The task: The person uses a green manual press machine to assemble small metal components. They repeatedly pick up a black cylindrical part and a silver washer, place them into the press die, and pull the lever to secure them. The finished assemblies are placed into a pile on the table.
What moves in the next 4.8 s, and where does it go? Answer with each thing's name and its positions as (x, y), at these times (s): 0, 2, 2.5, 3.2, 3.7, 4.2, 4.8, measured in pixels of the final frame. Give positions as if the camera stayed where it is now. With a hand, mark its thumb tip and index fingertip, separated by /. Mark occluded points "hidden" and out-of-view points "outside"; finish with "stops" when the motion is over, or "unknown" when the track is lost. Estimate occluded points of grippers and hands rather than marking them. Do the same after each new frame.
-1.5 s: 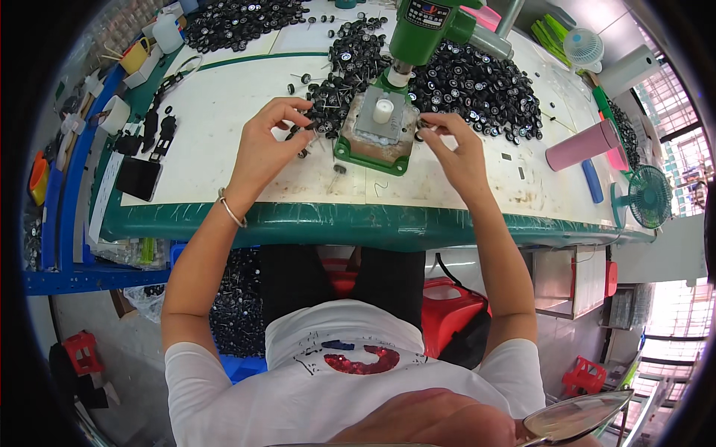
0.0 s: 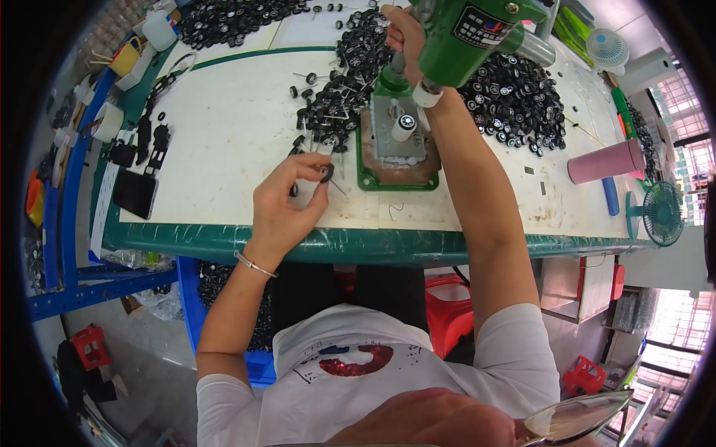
metal press lever: (548, 18) hidden hidden hidden (535, 23) (543, 14) (543, 14)
black wheel with metal axle: (328, 174) hidden hidden hidden (292, 93) (315, 170) (298, 126)
black wheel with metal axle: hidden hidden hidden hidden hidden (334, 162) (343, 113)
small black wheel: hidden hidden hidden hidden hidden (474, 130) (404, 120)
left hand: (323, 185)/(317, 178) (416, 115)/(408, 75) (415, 112)/(409, 75) (414, 117)/(412, 92) (320, 100)/(324, 88) (330, 170)/(329, 154) (340, 127)/(336, 122)

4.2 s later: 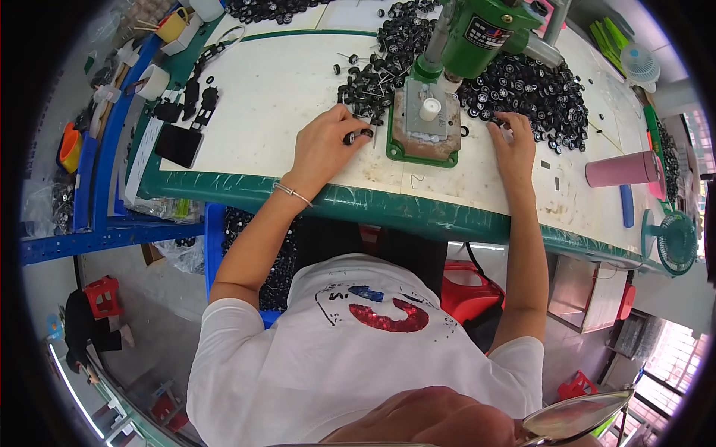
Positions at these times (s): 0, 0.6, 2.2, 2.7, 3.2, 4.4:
metal press lever: (558, 19) (558, 19) hidden (587, 44) (561, 30) (547, 27)
black wheel with metal axle: (350, 137) (340, 98) (407, 91) (403, 95) (408, 87) hidden
black wheel with metal axle: (368, 133) (380, 92) hidden hidden (435, 81) hidden
small black wheel: (498, 121) (433, 103) (432, 109) hidden hidden hidden
left hand: (364, 140)/(365, 126) (376, 103)/(373, 98) (442, 102)/(441, 93) (437, 106)/(437, 97) (432, 90)/(435, 87) (382, 93)/(386, 89)
right hand: (494, 127)/(499, 114) (431, 112)/(431, 98) unknown

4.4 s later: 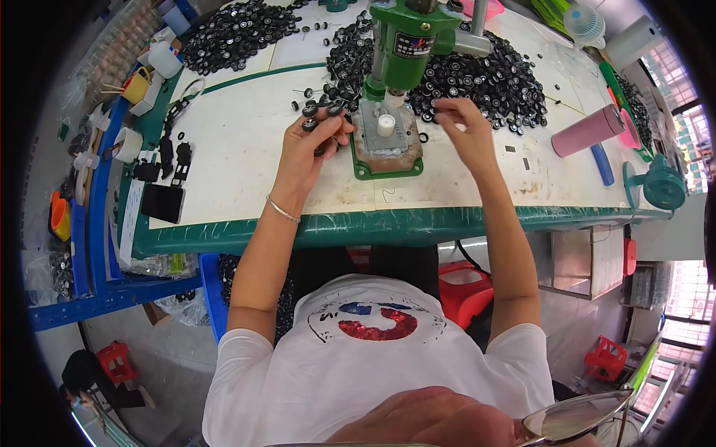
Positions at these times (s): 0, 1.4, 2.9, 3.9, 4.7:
bunch of black wheel-and-axle assemblies: (313, 120) (374, 111) (291, 167) (330, 119) (369, 106)
left hand: (337, 121)/(341, 116) (395, 118)/(393, 105) (310, 165)/(308, 158) (362, 123)/(355, 117) (398, 115)/(393, 109)

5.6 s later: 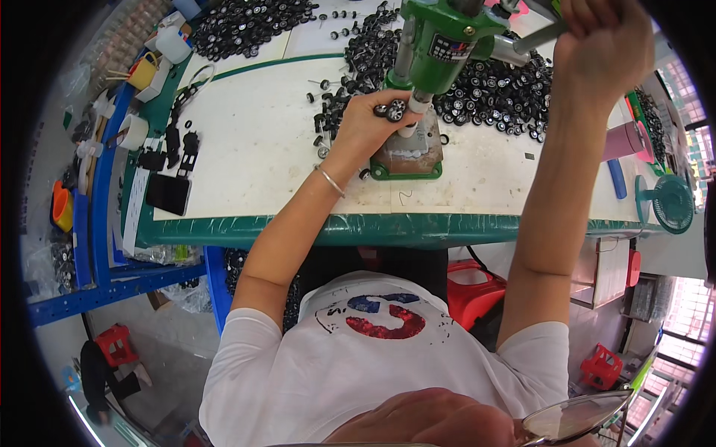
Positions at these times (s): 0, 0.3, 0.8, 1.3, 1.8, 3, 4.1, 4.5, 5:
metal press lever: (541, 37) (523, 27) (521, 17) (521, 17) (521, 17) (521, 17) (541, 31) (543, 36) (547, 43)
bunch of black wheel-and-axle assemblies: (390, 110) (364, 105) (353, 174) (350, 120) (357, 108) (387, 108) stops
small black wheel: hidden hidden hidden (456, 119) (417, 123) (410, 123) (410, 123) (410, 123) hidden
left hand: (418, 119)/(415, 103) (395, 113)/(390, 101) (347, 176)/(360, 164) (382, 127)/(376, 116) (389, 113)/(385, 102) (414, 119)/(409, 105) (416, 120)/(408, 104) (416, 119)/(409, 105) (420, 120)/(413, 98)

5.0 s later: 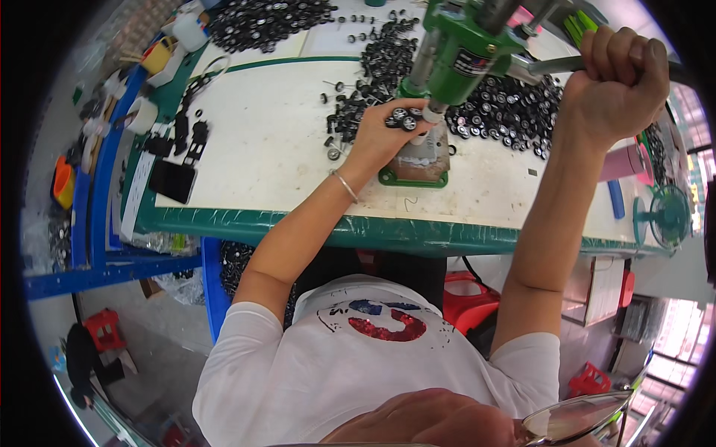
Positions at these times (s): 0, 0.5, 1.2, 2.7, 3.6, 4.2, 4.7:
metal press lever: (562, 65) (541, 25) (530, 30) (536, 34) (569, 65) (536, 34) (539, 38)
bunch of black wheel-and-axle assemblies: (403, 118) (294, 141) hidden hidden hidden hidden hidden
black wheel with metal axle: hidden hidden (337, 143) (421, 120) (420, 125) (303, 118) (319, 127)
left hand: (431, 129)/(426, 107) (324, 155)/(325, 144) (323, 158)/(337, 147) (432, 121)/(431, 115) (426, 128)/(423, 119) (327, 121)/(324, 118) (333, 133)/(326, 133)
right hand: (643, 35)/(635, 72) outside (458, 136)/(465, 129) outside unknown

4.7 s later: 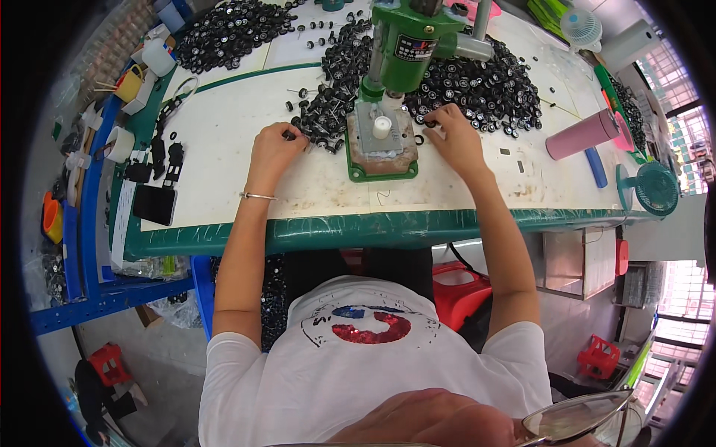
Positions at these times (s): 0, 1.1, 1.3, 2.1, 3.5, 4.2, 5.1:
black wheel with metal axle: (289, 135) (345, 115) (356, 114) (370, 109) (264, 164) (288, 148) (362, 114)
small black wheel: (431, 123) (384, 122) (384, 124) (384, 124) hidden hidden hidden
small black wheel: hidden hidden hidden hidden hidden (419, 116) (387, 124)
left hand: (303, 139)/(296, 140) (369, 116)/(365, 110) (379, 117)/(377, 110) (394, 116)/(393, 110) (285, 146)/(282, 143) (310, 132)/(306, 129) (392, 119)/(385, 113)
right hand: (430, 129)/(431, 120) (388, 117)/(385, 116) (403, 102)/(395, 97) unknown

